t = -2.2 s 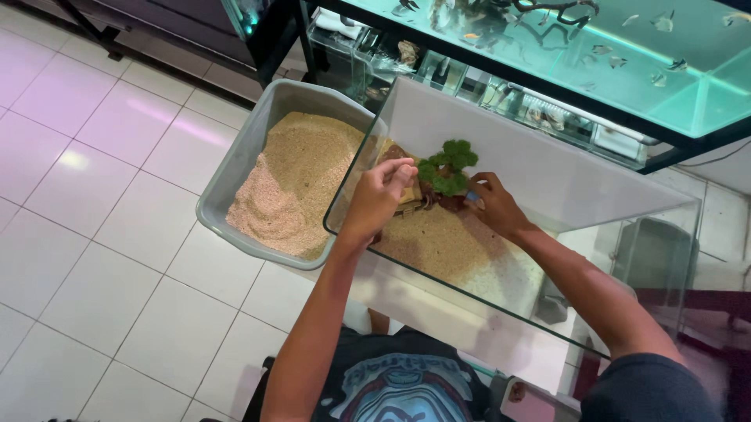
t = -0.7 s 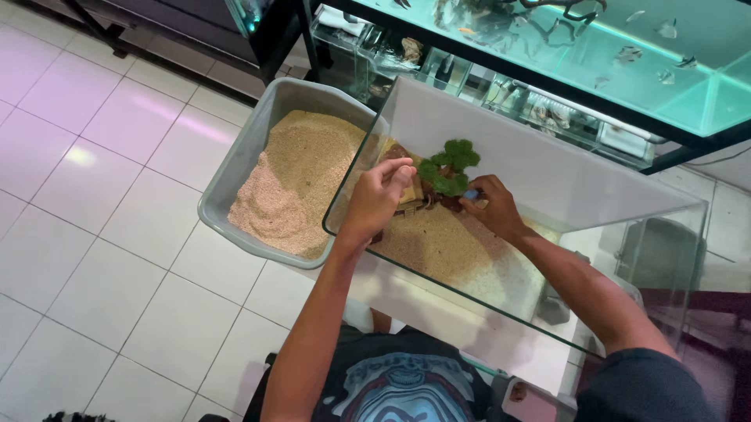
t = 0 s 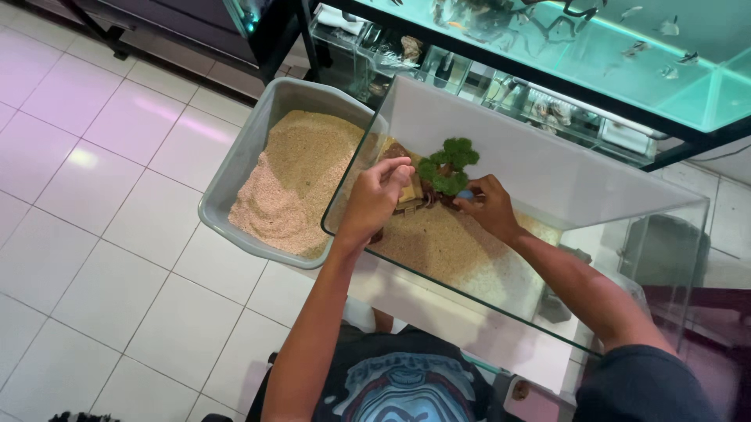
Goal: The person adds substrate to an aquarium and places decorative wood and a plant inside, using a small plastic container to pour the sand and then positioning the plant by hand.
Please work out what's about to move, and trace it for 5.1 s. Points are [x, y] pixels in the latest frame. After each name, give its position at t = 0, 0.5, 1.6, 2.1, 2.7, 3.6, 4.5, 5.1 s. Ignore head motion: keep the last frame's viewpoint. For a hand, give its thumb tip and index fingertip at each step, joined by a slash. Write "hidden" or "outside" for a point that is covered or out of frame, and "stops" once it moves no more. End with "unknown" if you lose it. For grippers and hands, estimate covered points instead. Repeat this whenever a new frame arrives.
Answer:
clear plastic bottle-top scoop with blue cap: [459, 192] [459, 194] [457, 194] [456, 195] [457, 194] [449, 201] [451, 241] [442, 255]
right hand: [458, 200]/[469, 187] [459, 200]/[468, 188] [458, 202]/[468, 191] [459, 201]/[468, 189] [458, 202]/[469, 187] [454, 211]/[466, 197] [463, 263]/[465, 247] [461, 212]/[468, 181]

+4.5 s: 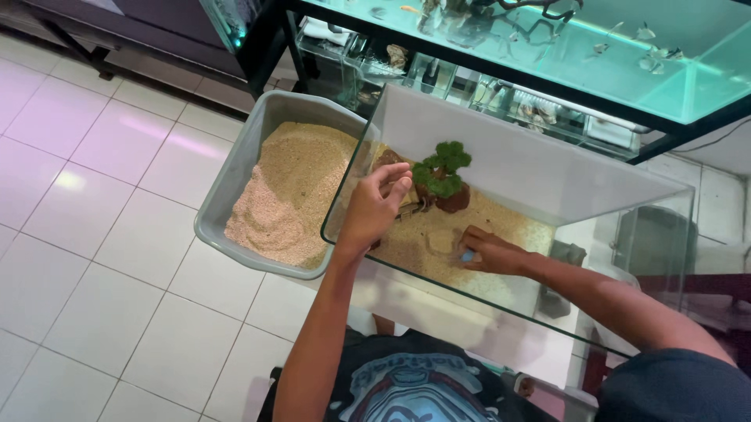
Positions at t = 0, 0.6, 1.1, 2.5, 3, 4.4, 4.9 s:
clear plastic bottle-top scoop with blue cap: [448, 244] [439, 258] stops
right hand: [461, 265]/[461, 249] [455, 215]/[461, 184] [452, 197]/[458, 189] [450, 207]/[458, 186] [445, 213]/[447, 192] [433, 206]/[453, 188] [434, 205]/[446, 187]

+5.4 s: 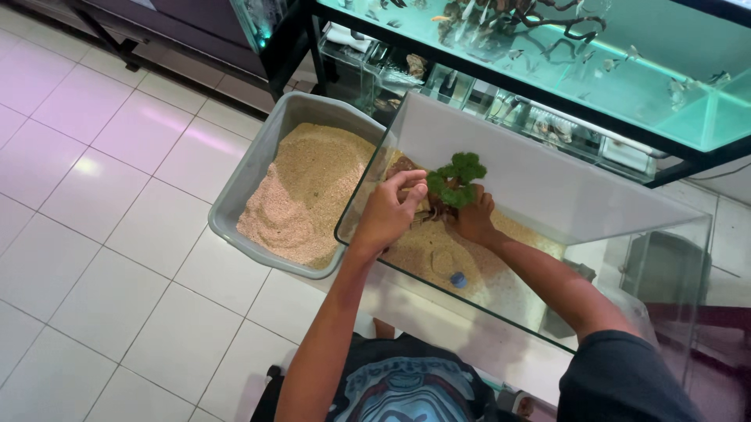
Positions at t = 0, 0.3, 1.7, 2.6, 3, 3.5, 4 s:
clear plastic bottle-top scoop with blue cap: [447, 267] [447, 267] [447, 269] [474, 253] [473, 235] [473, 205] [472, 209]
right hand: [440, 210]/[460, 218] [450, 218]/[459, 188] [454, 278]/[446, 267] [481, 248]/[478, 240] [487, 227]/[482, 219] [472, 206]/[480, 185] [474, 211]/[481, 189]

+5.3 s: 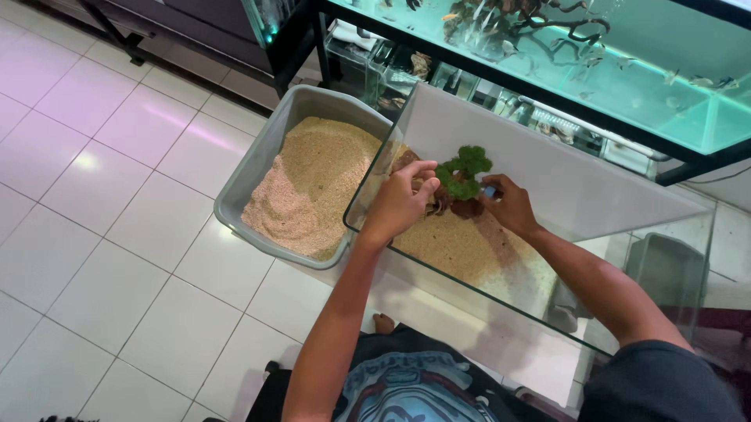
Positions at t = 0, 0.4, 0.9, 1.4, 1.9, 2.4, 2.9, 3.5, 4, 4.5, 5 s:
right hand: [479, 198]/[485, 179] [478, 197]/[481, 180] [476, 199]/[480, 181] [477, 199]/[479, 181] [477, 200]/[482, 182] [480, 198]/[481, 182] [477, 201]/[480, 185] [481, 200]/[484, 184] [483, 194]/[485, 178] [482, 196]/[487, 180] [483, 207]/[491, 193]

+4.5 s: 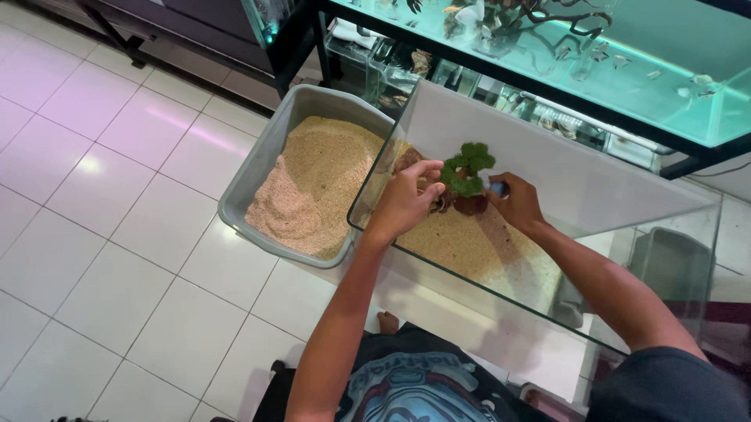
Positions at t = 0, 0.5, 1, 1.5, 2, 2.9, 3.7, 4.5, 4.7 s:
clear plastic bottle-top scoop with blue cap: [485, 186] [480, 194] [470, 233] [453, 185] [303, 156] [280, 192] [282, 209] [272, 202] [268, 201]
left hand: [441, 189]/[443, 166] [440, 189]/[443, 165] [444, 177]/[444, 165] [423, 153]/[442, 147] [280, 122]/[302, 105] [254, 201]/[263, 190] [232, 178]/[253, 181] [238, 167]/[280, 174] [247, 161]/[282, 172]
right hand: [486, 194]/[490, 178] [487, 205]/[495, 191] [487, 245]/[494, 229] [461, 212]/[483, 180] [308, 187]/[321, 140] [293, 203]/[287, 187] [291, 222]/[294, 208] [270, 224]/[288, 205] [258, 226]/[279, 198]

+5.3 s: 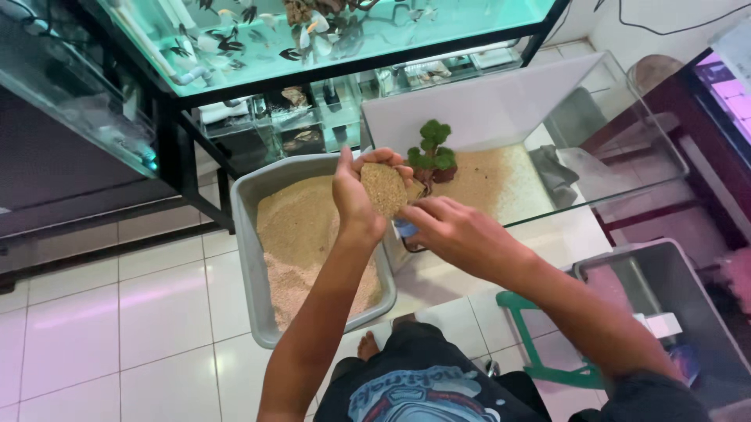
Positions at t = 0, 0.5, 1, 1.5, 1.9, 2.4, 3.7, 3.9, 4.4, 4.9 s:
clear plastic bottle-top scoop with blue cap: [386, 195] [419, 146] [421, 155] [402, 176] [395, 175] [396, 167] [398, 162] [397, 161] hidden hidden
left hand: [343, 149]/[388, 154] [379, 97]/[423, 104] [369, 84]/[407, 91] [370, 67]/[407, 81] [369, 63]/[406, 76] stops
right hand: [409, 239]/[400, 211] [437, 183]/[433, 159] [439, 189]/[434, 166] [423, 207]/[421, 190] [414, 193]/[412, 188] [403, 193]/[412, 194] [392, 183]/[397, 169] [396, 179]/[399, 170] [402, 165]/[404, 169] [395, 157]/[405, 155]

